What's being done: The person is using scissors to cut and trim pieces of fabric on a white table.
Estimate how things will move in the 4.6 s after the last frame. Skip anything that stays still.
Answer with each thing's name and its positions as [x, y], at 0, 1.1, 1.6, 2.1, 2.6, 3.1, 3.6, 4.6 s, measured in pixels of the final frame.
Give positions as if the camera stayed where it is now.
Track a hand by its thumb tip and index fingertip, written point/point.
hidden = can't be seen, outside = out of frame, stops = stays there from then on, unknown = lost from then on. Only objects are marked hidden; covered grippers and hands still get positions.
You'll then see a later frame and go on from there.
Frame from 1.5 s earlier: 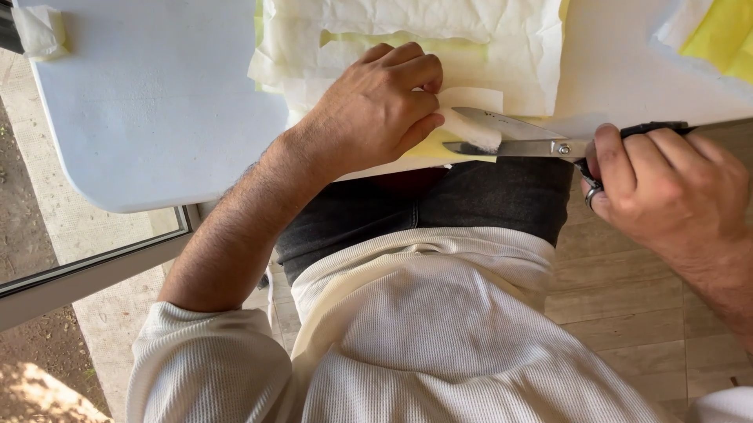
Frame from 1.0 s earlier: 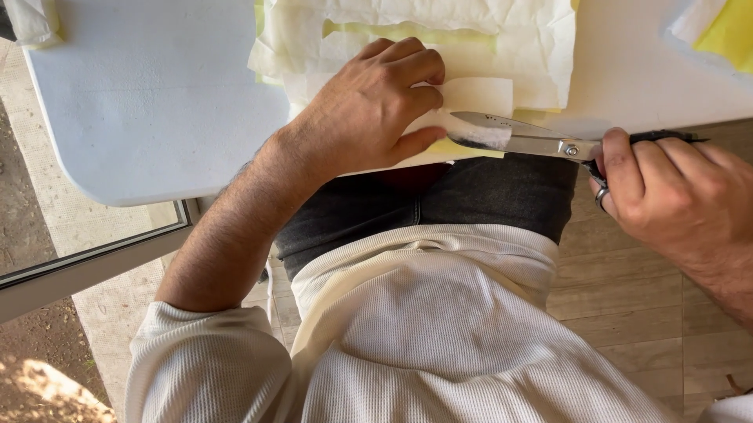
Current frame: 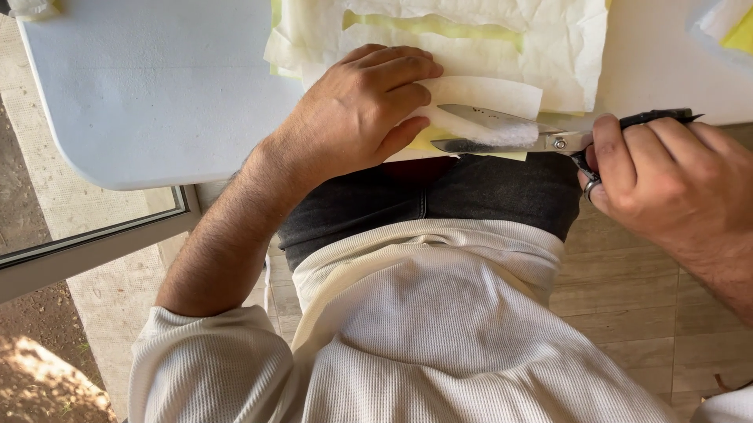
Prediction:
black-handled metal scissors: [560, 143] [561, 141] [536, 135] [531, 136] [525, 136] [482, 125] [480, 120] [442, 118]
white and yellow pleated fabric: [438, 41] [443, 49] [448, 52] [445, 51] [449, 52] [448, 50] [448, 49] [453, 43]
thin white fabric strip: hidden hidden hidden hidden [469, 105] [427, 116] [414, 110] [417, 95]
left hand: [429, 114]/[417, 104] [389, 111]/[382, 120] [396, 116]/[384, 118] [387, 144]/[366, 112] [353, 115]/[350, 115] [351, 113]/[344, 118] [348, 112]/[342, 115] [356, 114]/[346, 116]
right hand: [604, 137]/[615, 131] [599, 129]/[614, 129] [568, 121]/[588, 117] [549, 128]/[578, 117] [566, 128]/[578, 119] [523, 114]/[539, 107] [515, 108]/[533, 109] [485, 83]/[496, 107]

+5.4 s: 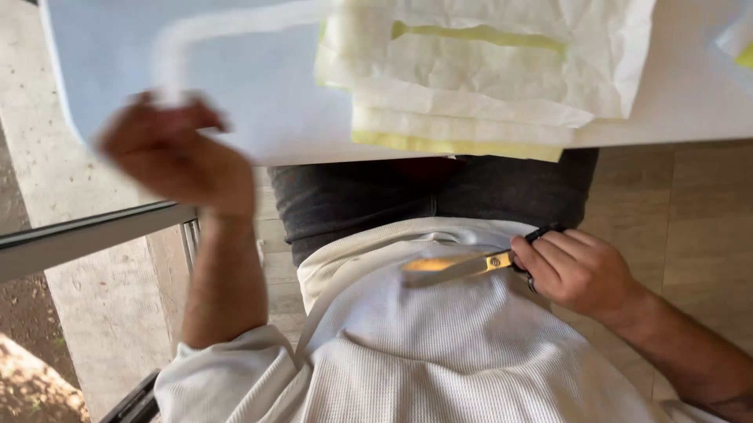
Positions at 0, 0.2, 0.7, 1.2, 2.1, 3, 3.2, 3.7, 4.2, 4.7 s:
black-handled metal scissors: [494, 262] [511, 256] [502, 248] [509, 252] [560, 235] [577, 208] [561, 207] [552, 186] [554, 177] [567, 172]
white and yellow pleated fabric: [480, 53] [480, 53] [480, 53] [476, 21] [417, 91] [433, 86] [429, 74] [429, 71] [424, 72] [421, 73]
thin white fabric strip: [224, 24] [78, 33] hidden hidden hidden hidden hidden hidden hidden hidden
left hand: [180, 113]/[167, 120] [2, 177]/[64, 165] [168, 113]/[121, 95] [453, 179]/[423, 74] [478, 35]/outside [499, 102]/[497, 134] [489, 114]/[490, 144] [483, 116]/[485, 145] [486, 118]/[483, 149] [484, 119]/[483, 153]
right hand: [518, 243]/[522, 246] [518, 263]/[526, 243] [512, 257]/[519, 241] [513, 262]/[524, 246] [542, 274]/[544, 250] [567, 237]/[581, 226] [550, 240]/[569, 221] [548, 218]/[564, 200] [548, 206]/[567, 199] [562, 191]/[571, 203]

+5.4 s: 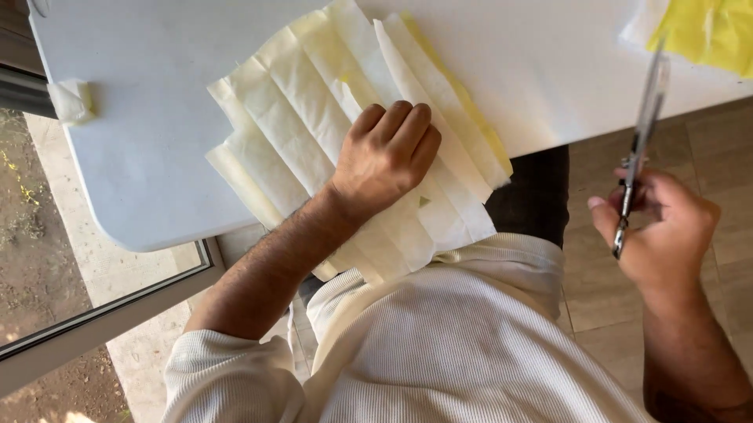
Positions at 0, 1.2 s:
black-handled metal scissors: [633, 162] [597, 166]
white and yellow pleated fabric: [353, 135] [318, 65]
left hand: [385, 126]/[409, 152] [397, 138]/[406, 76]
right hand: [597, 195]/[619, 169] [570, 195]/[597, 170]

